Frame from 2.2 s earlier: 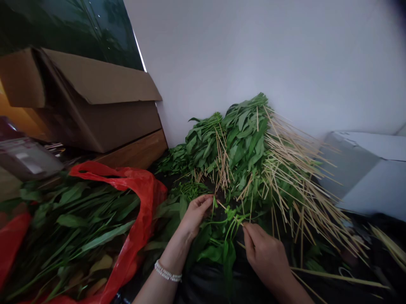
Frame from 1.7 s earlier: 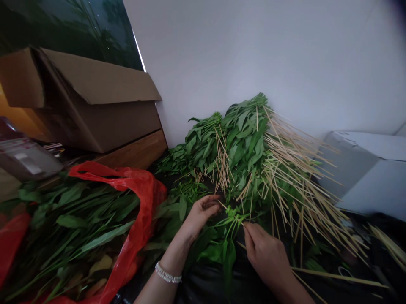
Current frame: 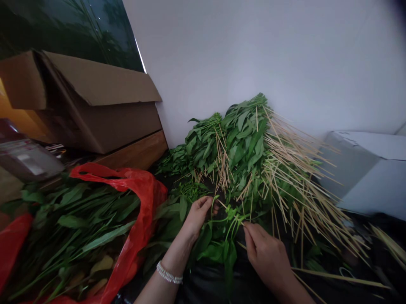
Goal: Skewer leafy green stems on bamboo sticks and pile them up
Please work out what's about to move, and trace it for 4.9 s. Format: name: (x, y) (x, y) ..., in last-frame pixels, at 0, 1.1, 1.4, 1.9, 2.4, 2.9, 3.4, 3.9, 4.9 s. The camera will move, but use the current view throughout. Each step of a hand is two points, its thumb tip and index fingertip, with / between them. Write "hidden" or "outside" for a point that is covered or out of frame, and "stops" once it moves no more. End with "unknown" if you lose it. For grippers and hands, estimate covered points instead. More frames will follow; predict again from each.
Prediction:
leafy green stem: (211, 220) (212, 225) (209, 221) (209, 222) (210, 224) (211, 231) hidden hidden hidden
left hand: (215, 198)/(216, 203) (222, 203)/(222, 207) (216, 199)/(216, 200) (217, 200)/(217, 201) (220, 203)/(220, 204) (225, 208)/(227, 215) (207, 206)/(211, 203) (200, 213)/(207, 207) (213, 204)/(213, 198)
right hand: (248, 231)/(242, 226) (248, 232)/(241, 227) (248, 232)/(241, 227) (248, 232)/(241, 227) (248, 233)/(241, 228) (247, 233)/(240, 229) (247, 236)/(245, 242) (247, 235)/(245, 241) (246, 235)/(243, 238)

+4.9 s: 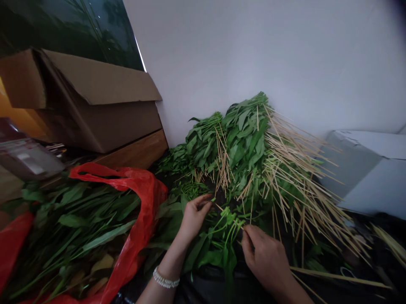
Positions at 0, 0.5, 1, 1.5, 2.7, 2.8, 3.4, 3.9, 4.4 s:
bamboo skewer with leafy greens: (232, 220) (233, 218) (233, 219) (233, 220) (231, 221) (231, 221) (224, 211) (245, 177) (243, 168)
leafy green stem: (202, 218) (207, 214) (207, 215) (209, 218) (210, 227) (210, 227) hidden hidden hidden
left hand: (213, 203)/(214, 197) (218, 205)/(217, 202) (217, 206)/(217, 203) (218, 208)/(218, 205) (219, 206)/(219, 209) (221, 208)/(220, 211) (220, 208)/(220, 203) (227, 230)/(224, 209) (223, 231)/(226, 219)
right hand: (247, 234)/(243, 238) (247, 233)/(241, 233) (247, 233)/(241, 232) (246, 234)/(242, 234) (246, 235)/(239, 235) (246, 236)/(239, 235) (246, 232)/(240, 226) (269, 218)/(265, 213) (276, 204)/(272, 197)

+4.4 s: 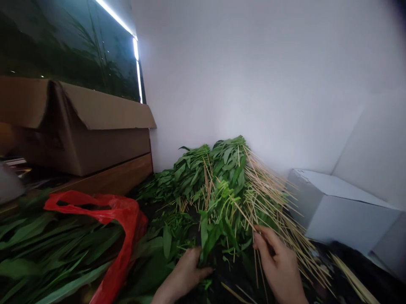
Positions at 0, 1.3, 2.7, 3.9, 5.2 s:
bamboo skewer with leafy greens: (230, 201) (241, 151) stops
bamboo skewer with leafy greens: hidden hidden (247, 272) (223, 257) (224, 261)
leafy green stem: hidden hidden (181, 288) (192, 282) (192, 284)
left hand: (209, 272)/(212, 257) (205, 272)/(211, 257) (204, 277)/(203, 272) (213, 249)/(213, 249) (211, 250)/(209, 247)
right hand: (258, 236)/(254, 230) (247, 160)/(251, 154) (260, 281)/(254, 286) (237, 273)/(228, 257) (235, 273)/(226, 264)

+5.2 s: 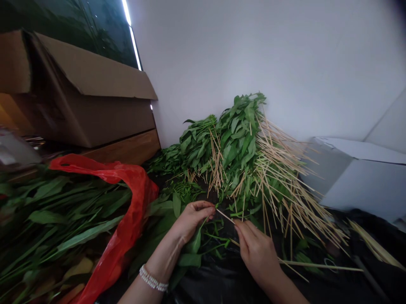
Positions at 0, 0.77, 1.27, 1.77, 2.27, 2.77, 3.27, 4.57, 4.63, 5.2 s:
leafy green stem: (198, 236) (206, 238) (214, 255) (213, 254) (212, 230) (211, 231) (211, 231) (211, 242) (211, 242) (211, 248)
leafy green stem: hidden hidden hidden hidden (198, 221) (198, 220) (199, 221) (205, 234) (205, 235) (206, 249)
left hand: (217, 209)/(215, 208) (222, 212)/(223, 214) (236, 262)/(236, 249) (228, 245)/(233, 242) (217, 207)/(216, 203) (217, 206)/(214, 203) (216, 207)/(214, 203) (215, 207)/(215, 208) (215, 208)/(215, 209) (225, 221)/(226, 219)
right hand: (241, 230)/(231, 222) (242, 229)/(234, 227) (239, 234)/(232, 232) (240, 233)/(233, 230) (243, 229)/(235, 218) (242, 230)/(234, 218) (242, 230)/(233, 218) (242, 232)/(231, 222) (242, 232)/(231, 222) (239, 234)/(229, 228)

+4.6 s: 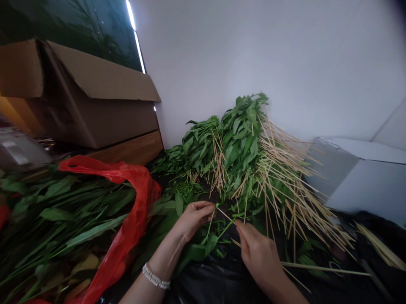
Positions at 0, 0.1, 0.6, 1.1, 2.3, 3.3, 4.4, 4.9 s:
leafy green stem: (213, 241) (213, 242) (213, 248) (215, 258) (214, 254) (214, 256) (215, 261) (215, 257)
leafy green stem: (207, 234) (207, 234) (207, 248) (206, 262) (201, 264) (200, 265) (201, 269) hidden
left hand: (217, 207)/(216, 208) (217, 208)/(216, 209) (227, 221)/(228, 220) unknown
right hand: (244, 232)/(233, 222) (244, 233)/(233, 222) (241, 234)/(231, 229) (240, 234)/(233, 236) (243, 231)/(235, 225) (243, 232)/(234, 226) (240, 235)/(234, 237) (242, 230)/(237, 232)

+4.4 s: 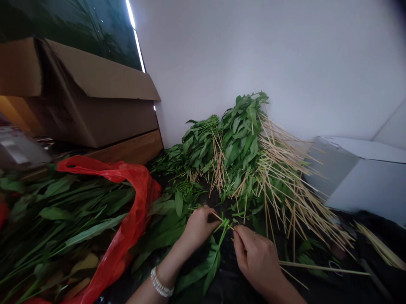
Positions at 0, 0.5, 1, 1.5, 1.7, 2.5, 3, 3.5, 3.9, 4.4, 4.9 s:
bamboo skewer with leafy greens: (226, 225) (231, 219) (231, 219) (231, 218) (231, 218) (230, 219) (229, 220) (222, 225) (216, 235) (220, 227) (227, 219)
leafy green stem: (214, 260) (214, 256) (214, 256) (214, 256) (214, 256) (214, 258) (214, 260) (213, 265) (211, 268) (212, 267) (212, 264)
leafy green stem: hidden (205, 211) (203, 214) (205, 217) (206, 218) (207, 222) (207, 226) (203, 237) hidden hidden hidden
left hand: (220, 221)/(219, 221) (217, 205)/(218, 204) (215, 202)/(215, 203) (218, 205)/(219, 204) (218, 206)/(220, 205) (219, 208)/(218, 205) (219, 211)/(218, 209) (210, 199)/(215, 201) (216, 223)/(219, 212) (212, 211)/(218, 205) (214, 202)/(216, 200)
right hand: (239, 235)/(233, 237) (241, 229)/(236, 231) (241, 230)/(235, 227) (241, 230)/(235, 228) (241, 230)/(235, 228) (241, 232)/(233, 228) (242, 233)/(233, 228) (237, 239)/(230, 239) (232, 246)/(225, 248) (235, 239)/(228, 241) (239, 232)/(235, 235)

